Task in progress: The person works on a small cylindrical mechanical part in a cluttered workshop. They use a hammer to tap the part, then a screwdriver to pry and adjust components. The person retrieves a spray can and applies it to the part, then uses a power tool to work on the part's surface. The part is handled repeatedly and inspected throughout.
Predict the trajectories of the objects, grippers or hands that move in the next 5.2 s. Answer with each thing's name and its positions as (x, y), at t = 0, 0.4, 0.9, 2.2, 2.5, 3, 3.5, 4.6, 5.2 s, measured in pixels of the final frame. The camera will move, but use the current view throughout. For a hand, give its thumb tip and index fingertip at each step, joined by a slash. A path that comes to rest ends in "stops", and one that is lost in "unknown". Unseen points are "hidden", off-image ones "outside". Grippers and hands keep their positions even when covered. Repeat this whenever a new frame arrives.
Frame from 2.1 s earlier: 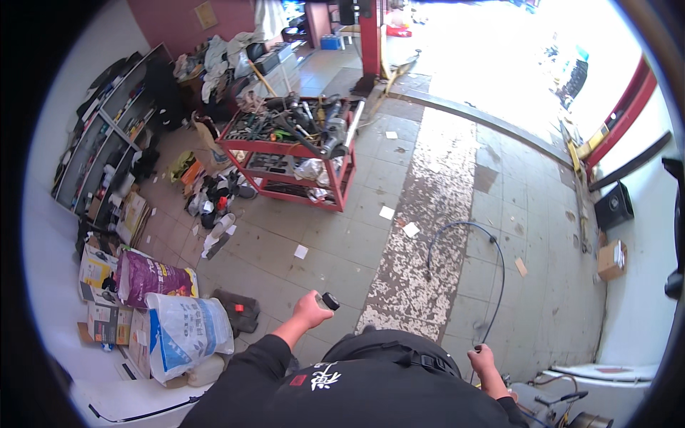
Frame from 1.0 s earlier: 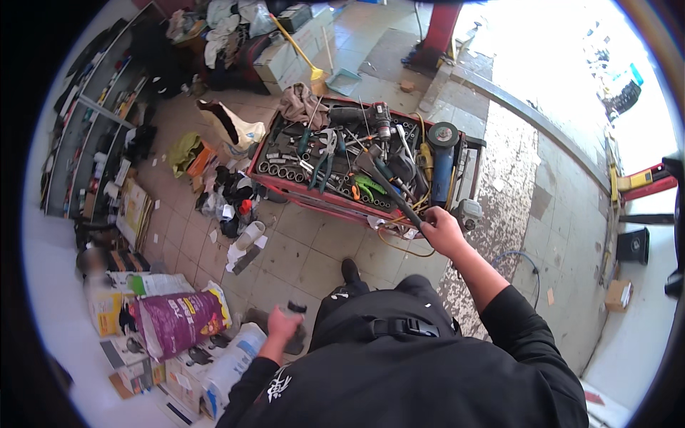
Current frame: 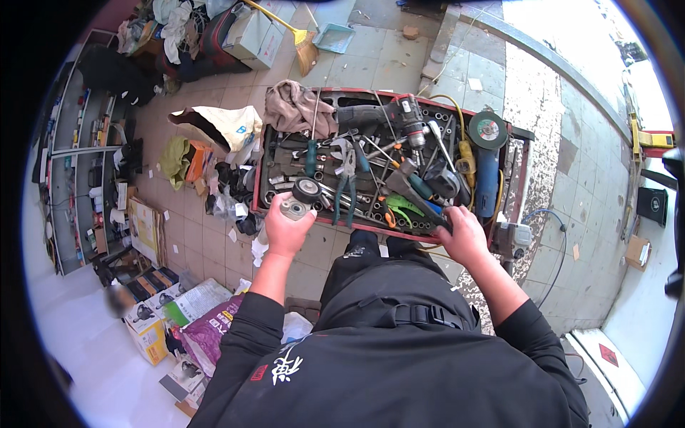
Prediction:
belt tensioner with black pulley: (301, 199) (288, 201) (258, 187) (295, 193) (286, 198) (279, 202) (291, 194) (313, 188) (306, 188)
black-handled hammer: (413, 197) (411, 204) (302, 154) (294, 150) stops
blue angle grinder: (487, 164) (487, 164) (487, 164) (485, 155) (486, 155) (490, 169) (504, 182) (475, 158) (475, 158)
left hand: (311, 211)/(293, 195) (299, 215)/(283, 199) (269, 197)/(256, 185) (307, 210)/(292, 188) (296, 214)/(282, 194) (288, 217)/(275, 199) (299, 212)/(288, 190) (322, 209)/(308, 187) (316, 203)/(306, 187)
right hand: (441, 229)/(448, 213) (431, 241)/(437, 230) (287, 198)/(304, 191) (481, 175)/(498, 162) (483, 171)/(494, 165) (482, 167)/(497, 172) (504, 173)/(503, 172) (478, 169)/(478, 170) (468, 168)/(466, 172)

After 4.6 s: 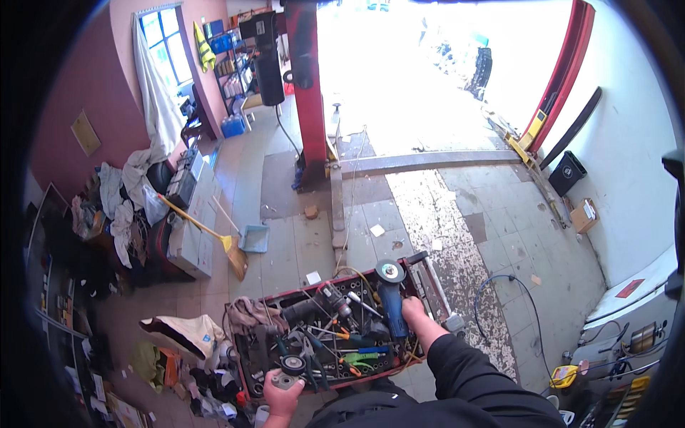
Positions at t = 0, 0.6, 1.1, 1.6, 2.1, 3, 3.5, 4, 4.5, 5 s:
belt tensioner with black pulley: (289, 371) (284, 373) (277, 374) (283, 376) (274, 384) (273, 382) (275, 379) (286, 372) (292, 368) (293, 364)
left hand: (302, 384)/(285, 372) (295, 381)/(283, 373) (289, 382)/(272, 373) (295, 386)/(278, 378) (288, 392)/(273, 385) (286, 392)/(270, 380) (286, 390)/(271, 377) (297, 384)/(281, 371) (303, 380)/(287, 366) (306, 375)/(289, 363)
right hand: (404, 300)/(406, 300) (398, 303)/(399, 307) (396, 305)/(398, 307) (396, 305)/(400, 305) (408, 310)/(404, 312) (405, 321)/(411, 316) (412, 328)/(416, 317) (414, 325)/(417, 316) (409, 326)/(416, 321) (411, 295)/(413, 294)

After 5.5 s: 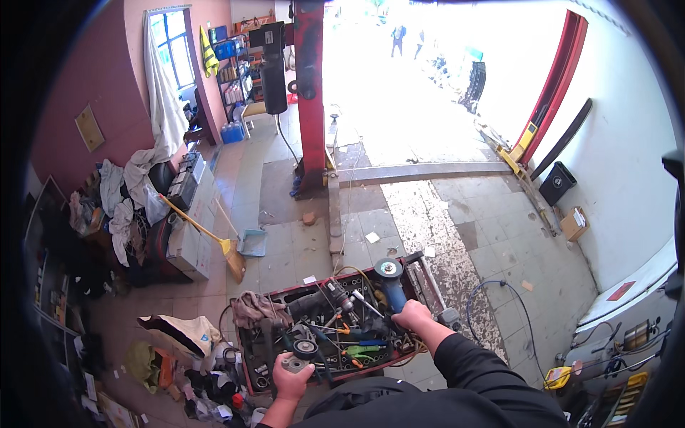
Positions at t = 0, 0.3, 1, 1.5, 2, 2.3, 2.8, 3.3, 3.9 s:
belt tensioner with black pulley: (301, 355) (310, 343) (334, 331) (336, 341) (338, 343) (339, 339) (336, 341) (339, 368) (300, 363)
long silver socket tool: hidden hidden hidden (378, 327) (370, 332) (367, 332) (366, 333) (359, 362) (415, 359)
left hand: (312, 366)/(295, 355) (320, 355)/(304, 343) (343, 348)/(325, 327) (342, 356)/(331, 331) (338, 358)/(335, 336) (336, 354)/(332, 335) (334, 358)/(327, 340) (335, 382)/(336, 358) (306, 374)/(296, 359)
right hand: (394, 319)/(409, 312) (404, 321)/(418, 311) (399, 355)/(391, 346) (373, 336)/(371, 323) (364, 337)/(366, 330) (370, 327)/(365, 328) (375, 332)/(371, 327) (371, 371)/(370, 368) (413, 362)/(415, 356)

